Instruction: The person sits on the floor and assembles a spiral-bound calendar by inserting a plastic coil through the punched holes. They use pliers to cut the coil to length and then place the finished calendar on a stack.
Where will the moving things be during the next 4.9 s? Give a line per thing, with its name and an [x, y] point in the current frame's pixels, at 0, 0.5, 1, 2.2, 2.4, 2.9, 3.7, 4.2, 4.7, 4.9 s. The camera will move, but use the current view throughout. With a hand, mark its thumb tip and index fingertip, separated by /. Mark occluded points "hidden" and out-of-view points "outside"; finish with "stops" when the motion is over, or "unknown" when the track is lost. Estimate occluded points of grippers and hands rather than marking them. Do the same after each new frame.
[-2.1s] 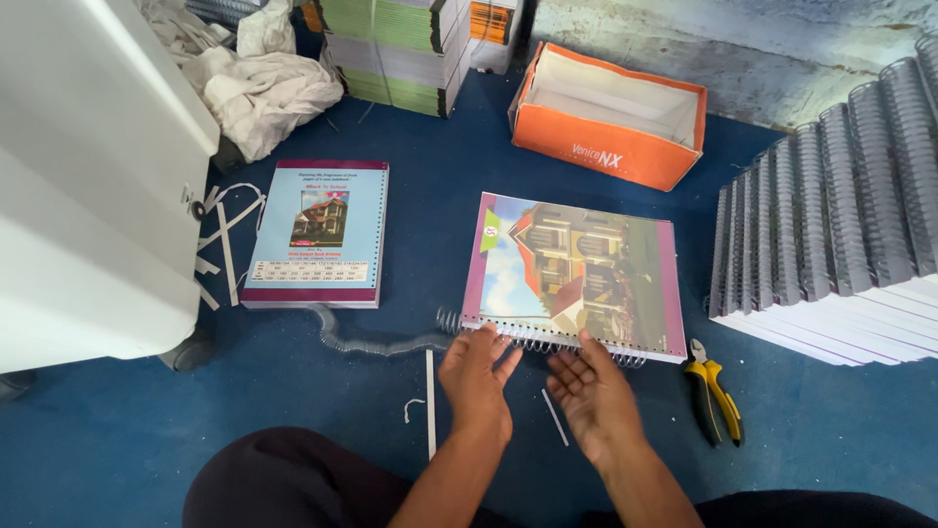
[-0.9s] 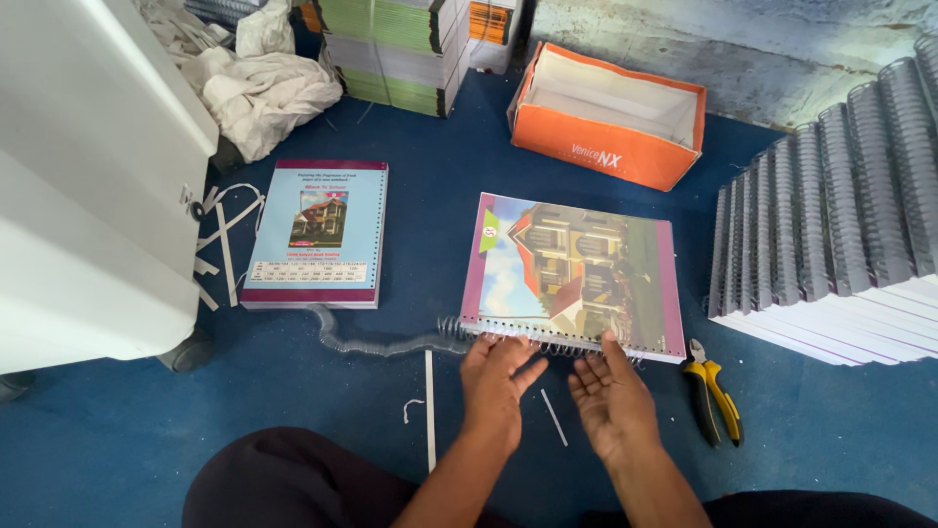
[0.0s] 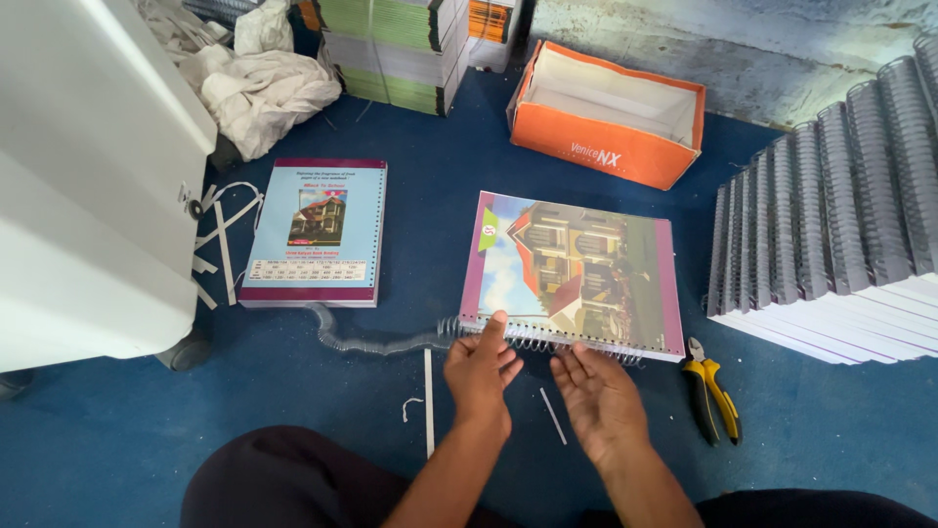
left hand: [499, 318]/[491, 339] [487, 318]/[482, 336] [517, 331]/[518, 331] [481, 315]/[480, 333] [472, 312]/[483, 336] [511, 321]/[508, 339] [488, 318]/[488, 336] [524, 334]/[520, 333] [487, 327]/[494, 324] [491, 321]/[492, 333]
right hand: [581, 343]/[578, 340] [590, 338]/[577, 339] [588, 336]/[577, 347] [617, 334]/[597, 345] [621, 334]/[601, 341] [654, 352]/[623, 349] [640, 349]/[611, 344] [619, 339]/[602, 345] [597, 338]/[594, 343] [594, 342]/[588, 342]

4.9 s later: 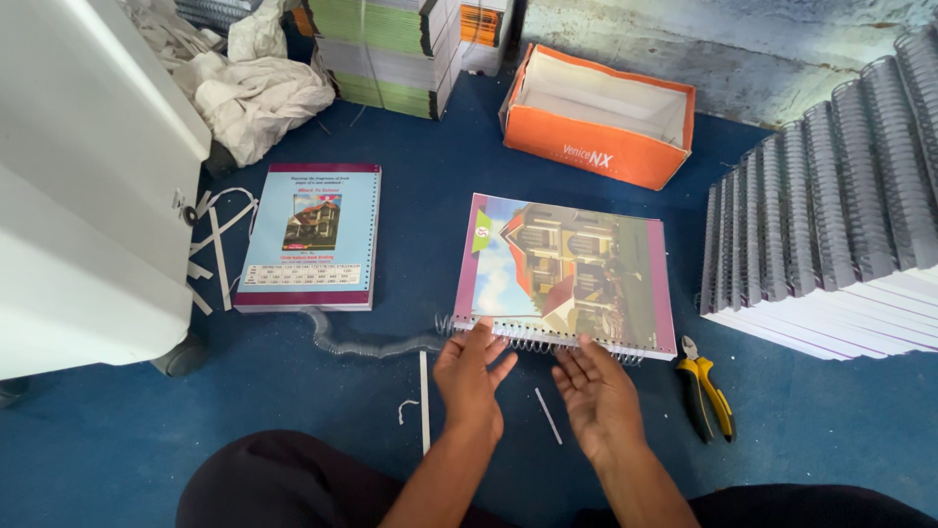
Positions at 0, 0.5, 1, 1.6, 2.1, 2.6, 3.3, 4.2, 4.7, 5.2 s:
left hand: [485, 321]/[486, 334] [509, 332]/[508, 329] [473, 328]/[481, 324] [468, 326]/[475, 326] [488, 318]/[485, 328] [516, 324]/[509, 337] [525, 334]/[518, 327] [518, 323]/[512, 333] [504, 324]/[493, 335] [484, 324]/[487, 326]
right hand: [587, 340]/[581, 341] [581, 336]/[577, 345] [572, 336]/[572, 347] [585, 338]/[582, 343] [595, 342]/[598, 340] [600, 342]/[598, 342] [620, 338]/[600, 347] [615, 344]/[601, 341] [647, 345]/[614, 347] [654, 334]/[622, 350]

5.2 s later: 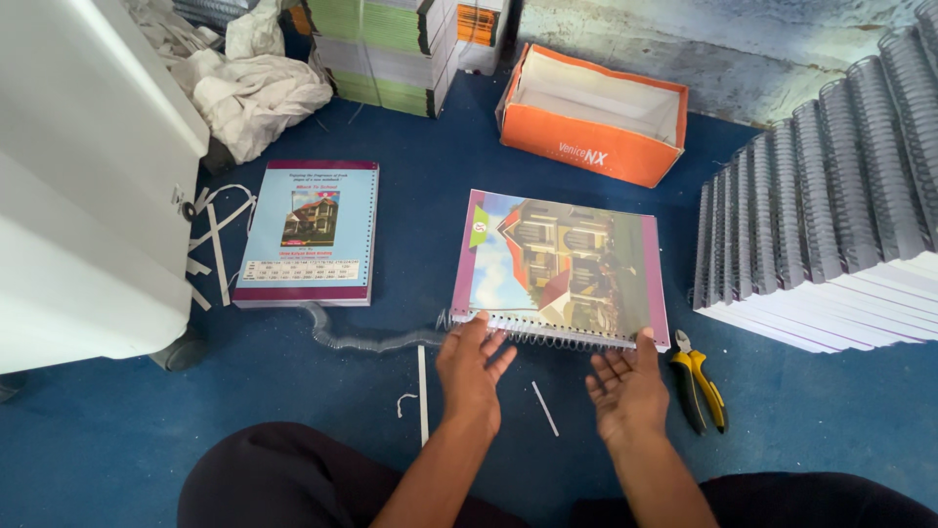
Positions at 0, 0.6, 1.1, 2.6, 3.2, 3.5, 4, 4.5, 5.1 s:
left hand: [481, 320]/[485, 321] [492, 315]/[484, 327] [511, 316]/[507, 328] [494, 323]/[488, 321] [503, 322]/[497, 323] [502, 313]/[495, 331] [488, 311]/[483, 331] [480, 322]/[480, 319] [499, 322]/[493, 314]
right hand: [648, 330]/[618, 346] [593, 331]/[590, 335] [567, 338]/[570, 332] [564, 325]/[556, 336] [571, 324]/[559, 338] [614, 335]/[597, 329] [607, 336]/[589, 337] [593, 326]/[585, 337] [598, 328]/[586, 339]

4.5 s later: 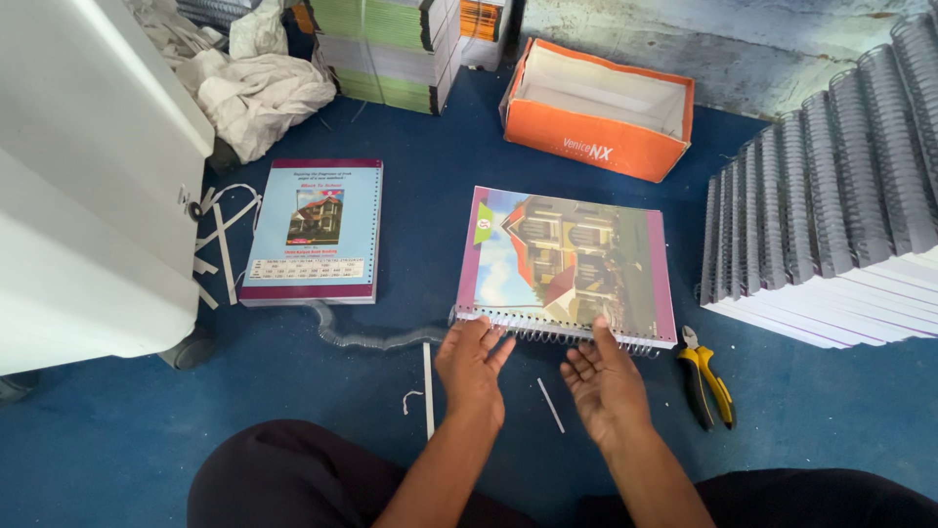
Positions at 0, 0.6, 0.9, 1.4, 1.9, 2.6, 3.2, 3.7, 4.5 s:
left hand: [482, 318]/[483, 315] [501, 318]/[496, 310] [507, 311]/[490, 323] [493, 311]/[488, 324] [483, 304]/[486, 321] [480, 305]/[481, 322] [503, 316]/[495, 323] [498, 318]/[496, 322] [490, 307]/[493, 327]
right hand: [596, 321]/[589, 333] [601, 324]/[590, 335] [605, 331]/[598, 325] [639, 330]/[610, 337] [656, 334]/[622, 342] [632, 328]/[614, 328] [619, 329]/[602, 333] [604, 323]/[594, 335] [613, 332]/[596, 328]

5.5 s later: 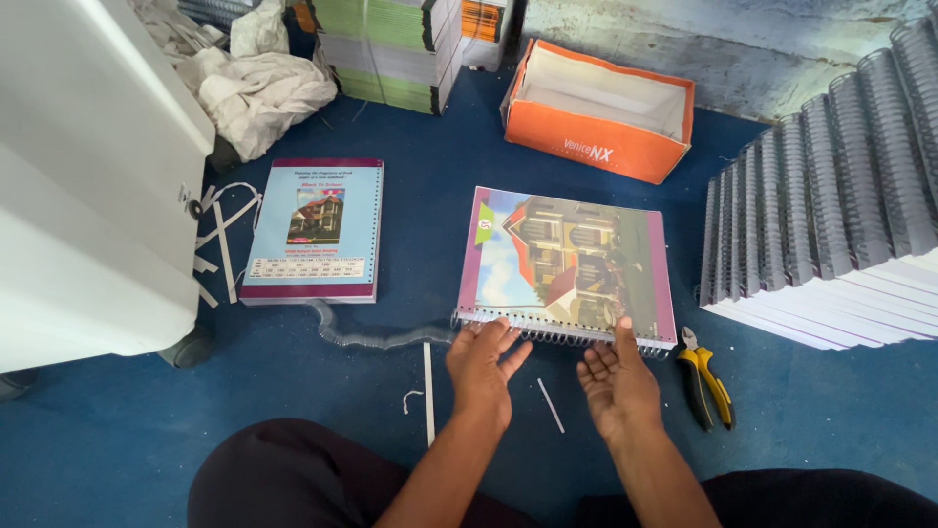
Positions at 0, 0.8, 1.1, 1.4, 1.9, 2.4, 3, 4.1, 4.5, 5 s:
left hand: [501, 319]/[498, 317] [505, 311]/[498, 324] [501, 320]/[498, 317] [504, 312]/[491, 327] [518, 316]/[505, 327] [494, 316]/[491, 321] [470, 310]/[478, 313] [501, 314]/[496, 324] [478, 308]/[488, 320] [471, 301]/[477, 317]
right hand: [624, 321]/[605, 332] [614, 333]/[601, 329] [611, 325]/[600, 336] [649, 334]/[624, 332] [665, 333]/[632, 335] [666, 325]/[633, 332] [642, 325]/[623, 332] [622, 324]/[608, 335] [625, 324]/[609, 337] [629, 331]/[612, 327]

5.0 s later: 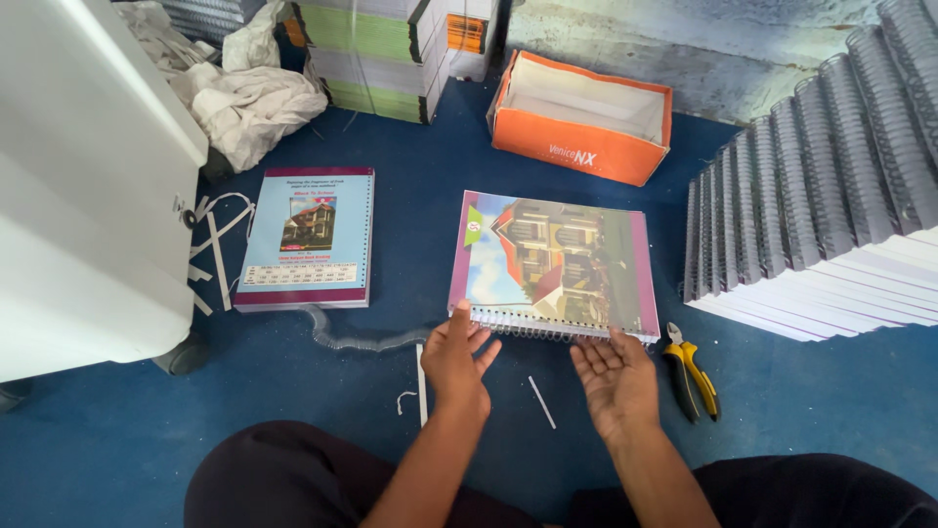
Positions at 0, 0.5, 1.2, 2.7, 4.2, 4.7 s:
calendar book with house picture and purple borders: [554, 263] [560, 262] [568, 247] [580, 344] [583, 334] [584, 337]
clear plastic spiral coil: [553, 329] [558, 326] [575, 292] [598, 304] [595, 292] [597, 297]
left hand: [464, 302]/[470, 318] [446, 303]/[446, 298] [476, 289]/[465, 257] [514, 325]/[494, 295] [711, 318]/[723, 302] [717, 321]/[726, 307]
right hand: [618, 328]/[602, 325] [631, 323]/[624, 332] [668, 312]/[688, 306] [663, 340]/[680, 310] [727, 323]/[714, 310] [723, 322]/[713, 313]

